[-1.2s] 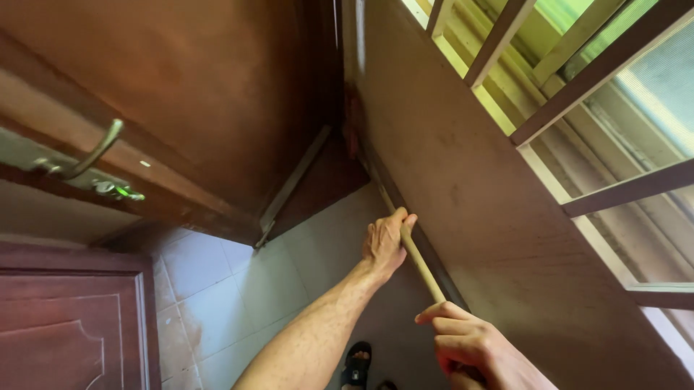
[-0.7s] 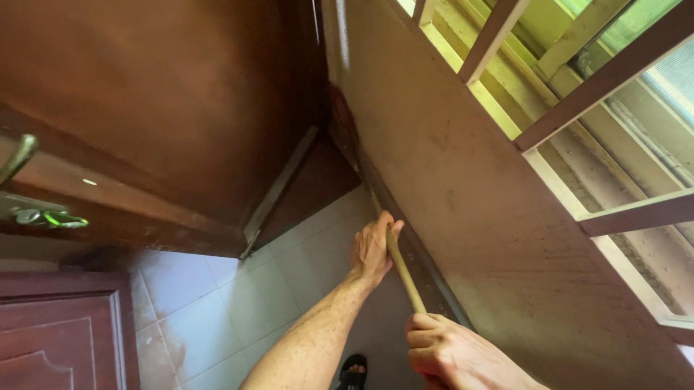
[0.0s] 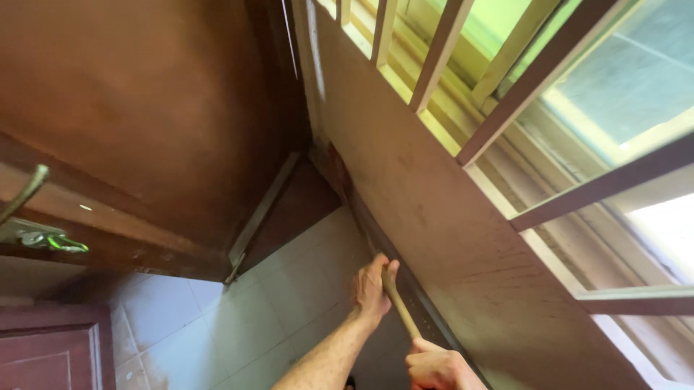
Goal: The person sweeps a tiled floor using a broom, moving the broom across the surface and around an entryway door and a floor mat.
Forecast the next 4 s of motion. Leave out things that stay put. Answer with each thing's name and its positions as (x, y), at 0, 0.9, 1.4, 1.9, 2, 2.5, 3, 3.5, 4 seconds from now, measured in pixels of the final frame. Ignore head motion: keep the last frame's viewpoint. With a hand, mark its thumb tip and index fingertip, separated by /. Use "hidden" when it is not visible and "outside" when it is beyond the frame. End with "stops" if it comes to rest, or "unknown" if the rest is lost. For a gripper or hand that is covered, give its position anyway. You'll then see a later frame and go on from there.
red broom with wooden handle: (373, 251) (393, 263) (382, 277) (380, 345) (387, 368) outside outside outside outside
left hand: (397, 260)/(388, 268) (401, 257)/(394, 255) (397, 276)/(392, 263) (417, 367)/(412, 352) outside/(419, 382) outside outside outside outside
right hand: outside/(435, 386) (442, 260)/(450, 295) (412, 280)/(408, 314) outside outside outside outside outside outside

